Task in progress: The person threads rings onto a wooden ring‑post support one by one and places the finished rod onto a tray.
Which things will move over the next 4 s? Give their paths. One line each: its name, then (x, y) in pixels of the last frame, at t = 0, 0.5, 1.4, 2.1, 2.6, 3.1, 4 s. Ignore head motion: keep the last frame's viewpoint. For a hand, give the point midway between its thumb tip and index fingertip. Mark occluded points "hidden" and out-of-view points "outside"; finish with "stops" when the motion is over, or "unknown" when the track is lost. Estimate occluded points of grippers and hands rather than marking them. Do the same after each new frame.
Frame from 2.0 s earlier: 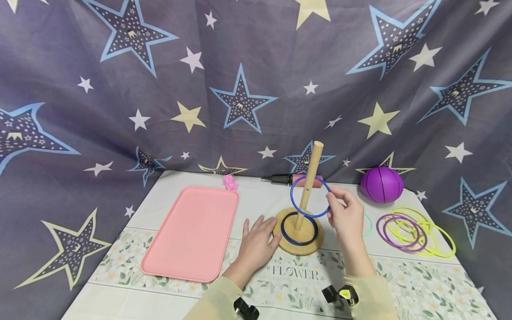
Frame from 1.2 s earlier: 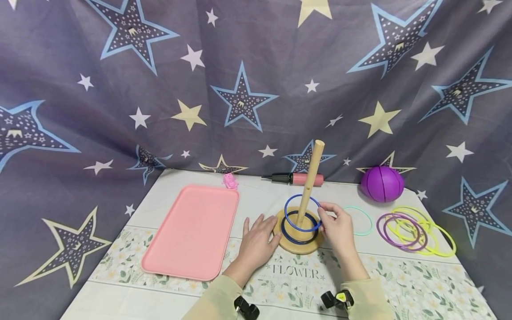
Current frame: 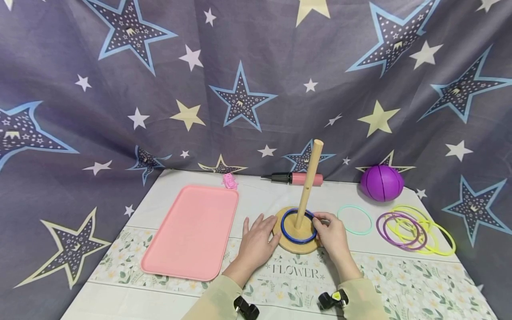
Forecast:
right hand: (307, 216) (309, 217) (309, 216) (339, 211) (365, 218) (369, 222) (363, 226)

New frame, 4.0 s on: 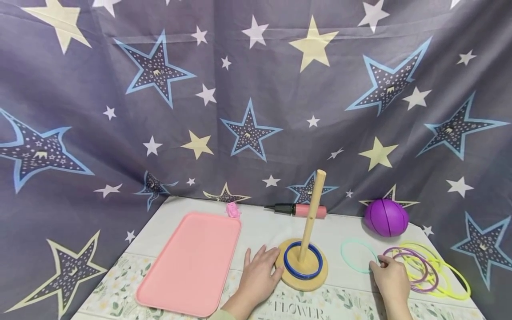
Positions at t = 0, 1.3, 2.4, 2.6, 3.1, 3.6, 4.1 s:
mint green ring: (360, 255) (355, 262) (366, 227) (371, 218) (368, 203) (353, 185) (330, 178)
right hand: (370, 259) (366, 255) (378, 226) (383, 218) (379, 201) (365, 181) (345, 175)

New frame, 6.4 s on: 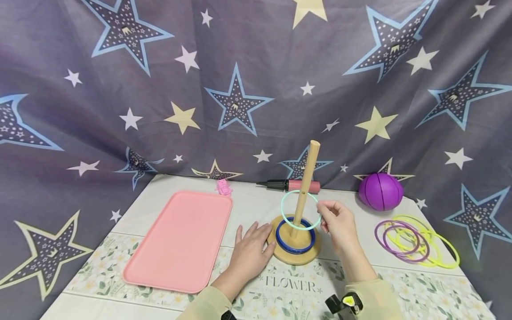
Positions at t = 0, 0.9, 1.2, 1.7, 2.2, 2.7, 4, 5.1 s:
mint green ring: (301, 210) (296, 227) (295, 231) stops
right hand: (312, 204) (304, 217) (303, 219) (303, 222) (304, 222) (306, 220) (390, 217) (416, 231)

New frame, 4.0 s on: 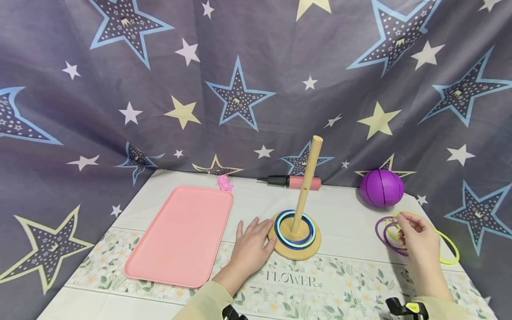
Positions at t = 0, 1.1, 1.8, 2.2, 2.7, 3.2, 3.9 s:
purple ring: (406, 238) (406, 240) (406, 239) (390, 236) (381, 242) (388, 235) (402, 217)
purple ring: (398, 234) (398, 234) (394, 233) (376, 231) (365, 240) stops
right hand: (391, 214) (417, 228) (419, 233) (399, 233) (387, 234) (397, 225) (415, 210)

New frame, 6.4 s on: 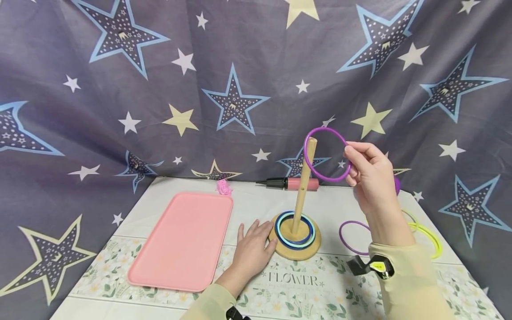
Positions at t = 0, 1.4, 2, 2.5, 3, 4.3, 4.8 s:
purple ring: (328, 155) (305, 189) (302, 204) (300, 214) (297, 222) (296, 227) (296, 228)
right hand: (339, 146) (316, 183) (312, 196) (309, 205) (305, 212) (304, 216) (303, 217)

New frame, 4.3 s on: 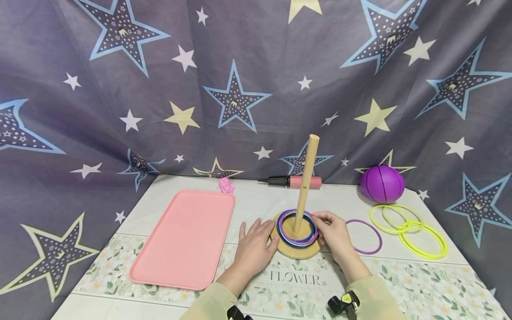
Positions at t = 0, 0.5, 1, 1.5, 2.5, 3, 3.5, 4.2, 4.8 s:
right hand: (306, 215) (306, 216) (306, 215) (322, 204) (361, 212) (366, 218) (365, 218) (361, 222) (357, 231)

